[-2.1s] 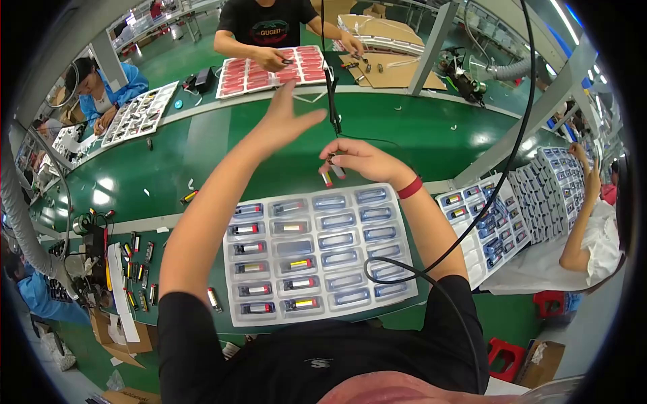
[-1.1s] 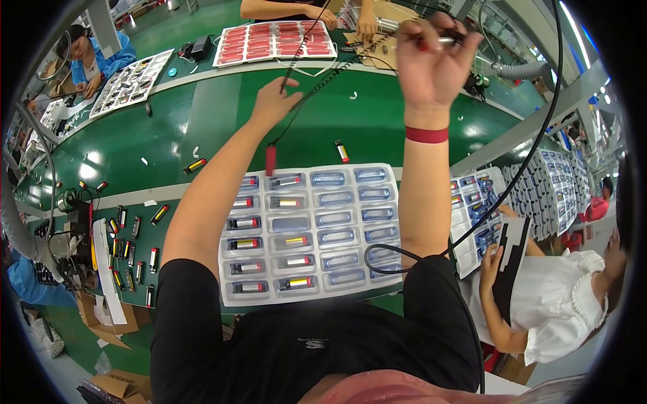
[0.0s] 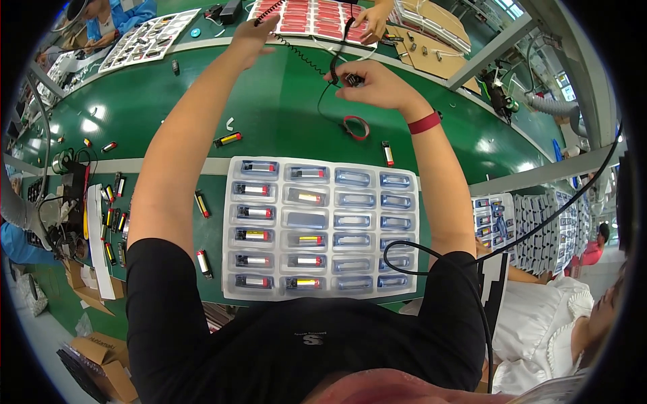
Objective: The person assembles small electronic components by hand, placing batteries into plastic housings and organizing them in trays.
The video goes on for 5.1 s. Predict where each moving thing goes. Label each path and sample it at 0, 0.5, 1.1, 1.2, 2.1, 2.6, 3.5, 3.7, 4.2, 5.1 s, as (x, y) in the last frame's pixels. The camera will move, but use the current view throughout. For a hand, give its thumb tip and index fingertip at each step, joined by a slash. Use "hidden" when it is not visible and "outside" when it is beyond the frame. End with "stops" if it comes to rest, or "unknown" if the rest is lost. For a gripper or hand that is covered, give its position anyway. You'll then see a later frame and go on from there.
black coiled cord with red wrist strap: (269, 30) (320, 53) (314, 65) (319, 72) (359, 94) (398, 93) (351, 71) (337, 70) (297, 44) (322, 67)
black coiled grounding cord: (336, 67) (386, 47) (479, 46) (480, 51) (458, 54) (471, 67) (462, 74) (457, 74) (425, 116) (425, 116)
yellow and silver battery with red cap: (352, 80) hidden hidden hidden (440, 46) (452, 48) (440, 86) (436, 90) hidden hidden
yellow and silver battery with red cap: (227, 139) (227, 139) (227, 139) (227, 139) (227, 139) (227, 139) (227, 139) (227, 139) (227, 139) (326, 140)
left hand: (285, 23)/(272, 36) (334, 37)/(340, 65) (335, 64)/(306, 81) (342, 74)/(312, 91) (379, 60)/(400, 75) (421, 109)/(419, 112) (365, 54)/(362, 39) (346, 52)/(352, 40) (292, 7)/(298, 4) (328, 143)/(326, 136)
right hand: (339, 92)/(336, 86) (395, 37)/(387, 32) (481, 34)/(480, 35) (485, 40)/(481, 39) (459, 24)/(454, 19) (470, 30)/(471, 35) (457, 70)/(456, 59) (448, 73)/(447, 65) (398, 58)/(397, 58) (435, 152)/(440, 154)

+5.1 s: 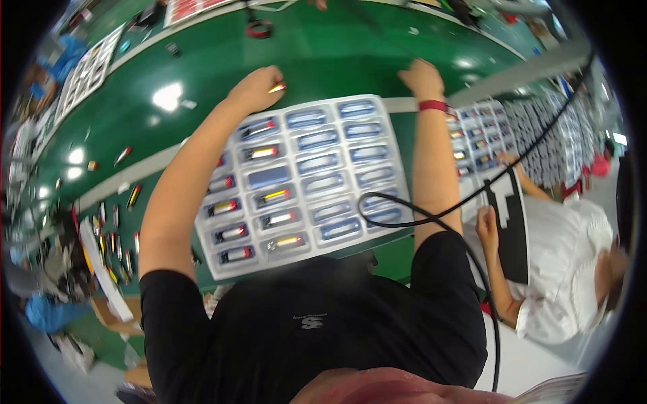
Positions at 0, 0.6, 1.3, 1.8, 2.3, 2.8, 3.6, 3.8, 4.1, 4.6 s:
yellow and silver battery with red cap: hidden (403, 65) (183, 173) (183, 166) stops
yellow and silver battery with red cap: (276, 88) (139, 214) (137, 235) (337, 108) (342, 72) (325, 70) (306, 93) (304, 96) stops
blue plastic housing: (306, 118) (306, 118) (306, 118) (306, 118) (311, 99) (294, 98) (307, 97) stops
left hand: (282, 91)/(279, 85) (154, 205)/(150, 193) (163, 235)/(157, 232) (252, 180)/(253, 170) (300, 107)/(302, 100) (297, 106)/(295, 71) (282, 96)/(309, 84) (279, 95)/(309, 85) (285, 94)/(310, 85) (294, 105)/(299, 86)
right hand: (406, 72)/(412, 73) (404, 69)/(408, 65) (192, 157)/(180, 161) (359, 104)/(350, 94) (361, 73)/(354, 66) (353, 73)/(345, 67) (329, 91)/(328, 81) (326, 94)/(326, 85) (325, 94)/(325, 86) (323, 100)/(316, 81)

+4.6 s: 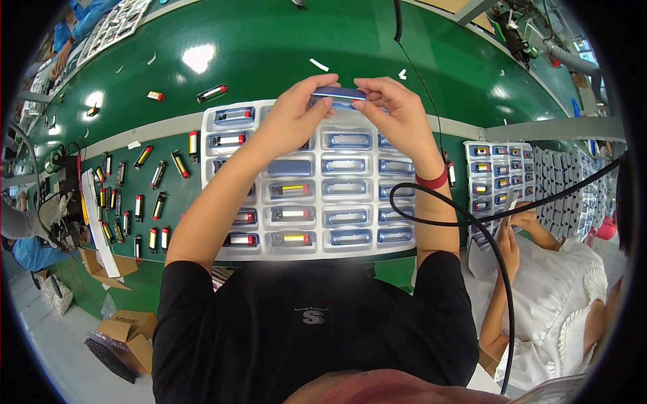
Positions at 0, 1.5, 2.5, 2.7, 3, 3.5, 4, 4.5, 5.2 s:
yellow and silver battery with red cap: (339, 98) hidden (360, 115) stops
silver battery with red cap: (211, 93) (339, 110) (401, 78) (394, 82) (355, 101) (347, 99) (345, 101) (338, 103) (356, 138)
yellow and silver battery with red cap: (155, 96) (155, 96) (155, 96) (155, 96) (155, 96) (155, 96) (155, 96) (155, 96) (334, 92)
blue plastic housing: (339, 95) hidden (358, 116) stops
blue plastic housing: (347, 139) (347, 139) (360, 139) (344, 110) (346, 101) (342, 99) (343, 99) (337, 100) (355, 139)
left hand: (329, 100)/(337, 81) (317, 101)/(328, 95) (345, 147)/(349, 136) (340, 119)/(345, 90) (344, 117)/(351, 87) (349, 114)/(354, 84) (335, 105)/(345, 86) (311, 104)/(327, 80) (309, 98)/(314, 78)
right hand: (360, 102)/(357, 80) (353, 105)/(345, 91) (407, 80)/(403, 67) (407, 85)/(399, 73) (373, 98)/(373, 85) (363, 99)/(364, 88) (356, 102)/(354, 84) (359, 113)/(355, 94) (354, 108)/(350, 90)

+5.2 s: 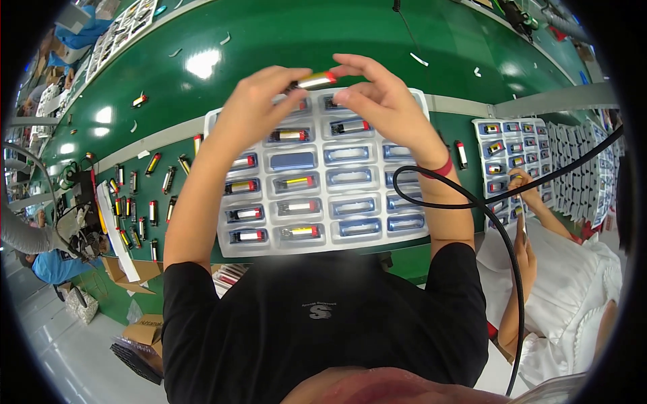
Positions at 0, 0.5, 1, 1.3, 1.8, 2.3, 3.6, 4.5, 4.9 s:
yellow and silver battery with red cap: (313, 80) (339, 100) (337, 103) (333, 102) (374, 78) (350, 77) (314, 95) (355, 157) (349, 155)
yellow and silver battery with red cap: (139, 100) (139, 100) (139, 100) (139, 100) (139, 100) (139, 100) (139, 100) (139, 100) (229, 64)
blue plastic housing: (347, 154) (347, 154) (347, 154) (347, 154) (358, 151) (325, 95) (312, 93) (355, 158) (349, 155)
left hand: (300, 90)/(302, 70) (323, 112)/(331, 91) (316, 112)/(331, 92) (313, 105)/(327, 91) (350, 159)/(358, 144) (314, 112)/(317, 85) (295, 101)/(303, 79) (197, 82)/(197, 68) (228, 75)/(227, 65)
right hand: (345, 95)/(340, 77) (354, 91)/(347, 83) (352, 92)/(346, 84) (347, 99)/(341, 92) (390, 71)/(382, 62) (376, 79)/(368, 63) (335, 105)/(329, 79) (377, 153)/(376, 147) (366, 136)/(365, 126)

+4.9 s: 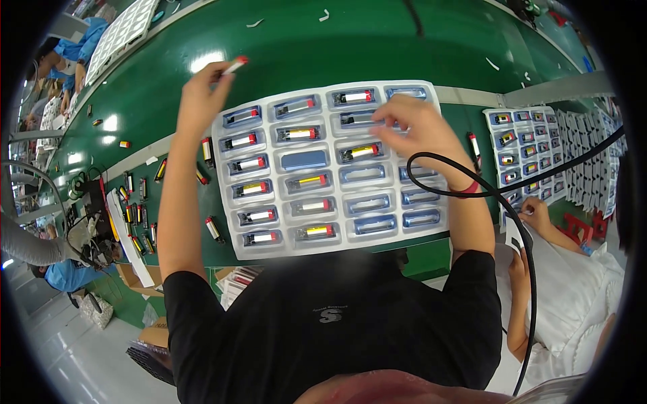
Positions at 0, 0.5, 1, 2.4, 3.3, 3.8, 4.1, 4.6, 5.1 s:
yellow and silver battery with red cap: (207, 150) (207, 150) (207, 150) (207, 150) (207, 150) (207, 150) (205, 156) (261, 127) (355, 123)
yellow and silver battery with red cap: (234, 67) (351, 110) (371, 125) (343, 95) (340, 106) (346, 124) (365, 177) stops
blue plastic housing: (363, 174) (363, 174) (363, 174) (343, 95) (349, 99) (350, 119) (366, 177) stops
left hand: (232, 76)/(230, 66) (330, 131)/(334, 98) (322, 128)/(328, 114) (345, 112)/(346, 79) (326, 117)/(332, 93) (328, 140)/(334, 118) (205, 135)/(196, 130) (263, 137)/(269, 109) (337, 146)/(342, 120)
right hand: (378, 133)/(376, 122) (355, 111)/(345, 94) (352, 123)/(338, 109) (368, 91)/(365, 78) (361, 107)/(348, 88) (359, 126)/(353, 110) (379, 175)/(379, 166) (361, 141)/(350, 115) (375, 113)/(365, 110)

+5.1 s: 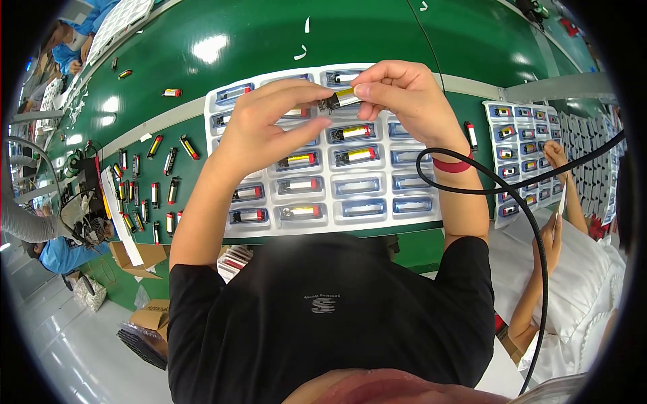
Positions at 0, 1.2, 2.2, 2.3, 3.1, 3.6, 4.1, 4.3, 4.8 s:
yellow and silver battery with red cap: (342, 98) (369, 65) (336, 80) (334, 81) (339, 84) (336, 97) (357, 127) (360, 177) (360, 186)
yellow and silver battery with red cap: (172, 92) (172, 92) (172, 92) (172, 92) (172, 92) (172, 92) (172, 92) (172, 92) (249, 65)
blue plastic housing: (357, 185) (369, 183) (331, 78) (329, 76) (339, 81) (336, 95) (357, 124) (360, 178) (360, 187)
left hand: (323, 121)/(328, 94) (350, 186)/(354, 170) (336, 98)/(342, 66) (331, 94)/(337, 66) (323, 94)/(334, 67) (314, 110)/(331, 85) (324, 112)/(333, 86) (216, 66)/(229, 47) (238, 71)/(243, 56)
right hand: (363, 89)/(353, 86) (397, 65)/(387, 49) (355, 84)/(356, 63) (354, 86)/(351, 60) (360, 93)/(353, 59) (359, 105)/(348, 86) (380, 133)/(377, 114) (380, 177)/(379, 167) (377, 122)/(372, 107)

